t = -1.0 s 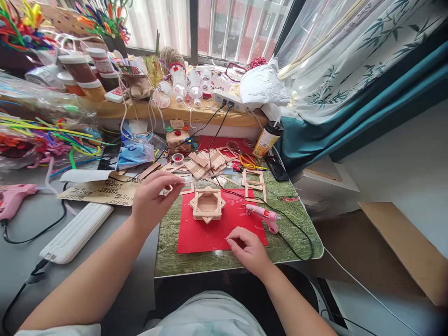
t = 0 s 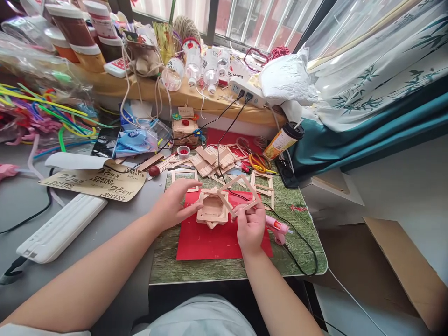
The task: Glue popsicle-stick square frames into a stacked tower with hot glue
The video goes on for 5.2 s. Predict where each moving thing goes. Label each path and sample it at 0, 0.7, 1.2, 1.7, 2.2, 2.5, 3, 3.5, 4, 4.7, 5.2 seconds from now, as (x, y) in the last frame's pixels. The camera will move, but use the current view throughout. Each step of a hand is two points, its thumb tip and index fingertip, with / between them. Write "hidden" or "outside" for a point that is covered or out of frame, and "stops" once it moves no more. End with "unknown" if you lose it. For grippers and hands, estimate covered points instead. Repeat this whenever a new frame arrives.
popsicle-stick square frame: (239, 195) (249, 198) (224, 211) (223, 207) (218, 204) (214, 206) (211, 207) (212, 209) (211, 208) (212, 209) (218, 208)
left hand: (200, 206)/(202, 185) (197, 227)/(205, 182) (203, 238)/(207, 189) (203, 230)/(205, 186) (199, 223)/(200, 185) (194, 220)/(202, 186) (195, 222)/(204, 188) (196, 224)/(204, 191) (196, 224)/(204, 190) (197, 224)/(204, 190) (200, 220)/(203, 186)
right hand: (241, 209)/(248, 204) (248, 209)/(246, 207) (222, 233)/(221, 229) (222, 227)/(220, 224) (220, 224)/(219, 216) (221, 223)/(235, 191) (220, 224)/(228, 193) (220, 227)/(230, 192) (220, 224)/(228, 193) (220, 224)/(228, 193) (229, 224)/(237, 195)

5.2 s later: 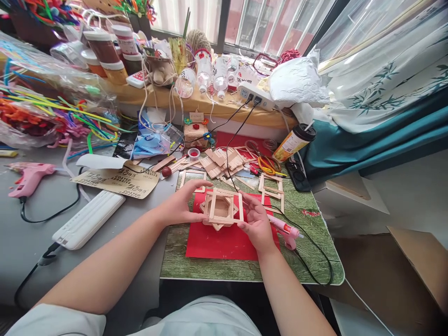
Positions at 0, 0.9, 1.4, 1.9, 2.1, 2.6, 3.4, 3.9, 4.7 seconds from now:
popsicle-stick square frame: (226, 207) (231, 202) (236, 197) (234, 197) (224, 205) (221, 206) (226, 205) (224, 204) (220, 206)
left hand: (208, 218)/(211, 185) (200, 187)/(202, 183) (204, 196)/(201, 197) (206, 201)/(204, 200) (205, 199)/(205, 189) (207, 222)/(214, 186) (209, 215)/(213, 183) (206, 194)/(208, 194) (207, 192)/(207, 194)
right hand: (236, 223)/(244, 195) (242, 217)/(246, 195) (247, 211)/(252, 194) (244, 212)/(250, 194) (235, 222)/(243, 196) (231, 225)/(240, 197) (237, 222)/(247, 197) (234, 218)/(244, 198) (227, 220)/(236, 197)

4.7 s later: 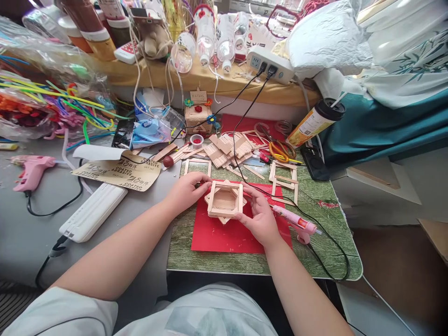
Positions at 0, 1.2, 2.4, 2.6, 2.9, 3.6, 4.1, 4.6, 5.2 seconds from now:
popsicle-stick square frame: (226, 199) (230, 210) (226, 201) stops
left hand: (211, 183)/(211, 185) (211, 201)/(218, 200) (206, 202)/(211, 198) (206, 201)/(210, 198) (205, 200)/(209, 198) (205, 200)/(208, 199) (205, 201)/(208, 199) (204, 200)/(208, 199) (204, 201)/(209, 195)
right hand: (234, 214)/(243, 189) (251, 219)/(247, 202) (244, 207)/(245, 198) (243, 207)/(243, 201) (244, 205)/(242, 196) (244, 202)/(241, 196) (245, 203)/(242, 198) (245, 204)/(243, 199) (252, 203)/(251, 197)

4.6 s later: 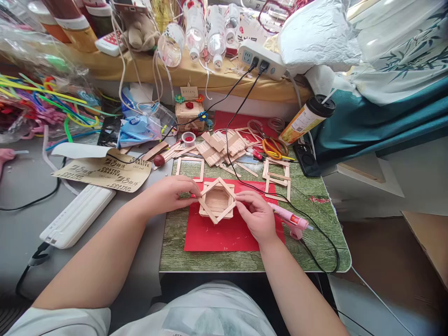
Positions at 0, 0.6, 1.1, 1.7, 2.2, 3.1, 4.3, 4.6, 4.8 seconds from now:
pink hot glue gun: (292, 220) (292, 220) (292, 220) (291, 219) (360, 234) (268, 239) (250, 246) (250, 245) (247, 243)
left hand: (197, 200)/(200, 199) (196, 201)/(201, 195) (204, 211)/(212, 210) (199, 211)/(208, 203) (200, 214)/(207, 204) (197, 203)/(208, 203) (195, 198)/(201, 197) stops
right hand: (238, 202)/(235, 198) (245, 202)/(244, 196) (304, 252)/(326, 249) (283, 225)/(286, 217) (336, 236)/(326, 222) (254, 245)/(253, 232) (239, 246)/(242, 250) (238, 244)/(245, 252) (237, 244)/(245, 253)

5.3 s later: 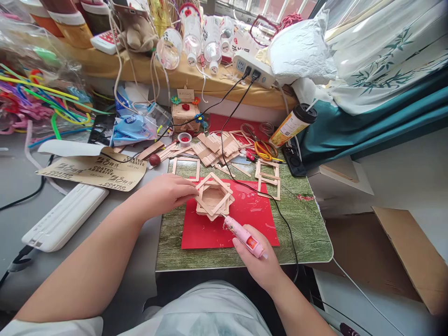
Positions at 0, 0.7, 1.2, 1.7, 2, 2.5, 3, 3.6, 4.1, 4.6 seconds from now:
pink hot glue gun: (244, 237) (246, 242) (286, 223) (271, 215) (271, 216) (272, 216) (278, 217) stops
right hand: (234, 238)/(243, 248) (237, 244)/(240, 247) (270, 221)/(270, 216) (261, 216)/(261, 215) (260, 217)/(260, 214) (262, 218)/(263, 217) (282, 226)/(297, 209) (237, 204)/(231, 197) (234, 206)/(230, 198) (227, 207)/(231, 199)

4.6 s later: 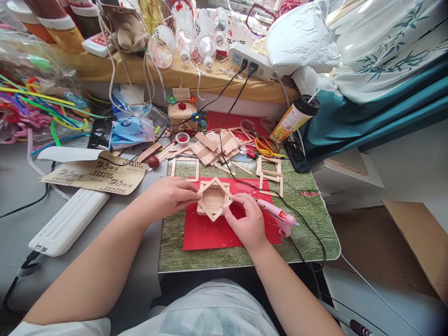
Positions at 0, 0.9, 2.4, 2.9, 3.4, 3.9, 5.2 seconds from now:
pink hot glue gun: (279, 216) (279, 216) (280, 215) (286, 214) (231, 198) (227, 199) (223, 199)
left hand: (196, 201)/(202, 199) (196, 200)/(202, 198) (196, 195)/(197, 188) (197, 193)/(194, 194) stops
right hand: (227, 207)/(230, 199) (228, 207)/(231, 198) (275, 226)/(280, 211) (269, 215)/(266, 206) (226, 204)/(227, 203) (223, 204)/(230, 212) (224, 207)/(233, 212)

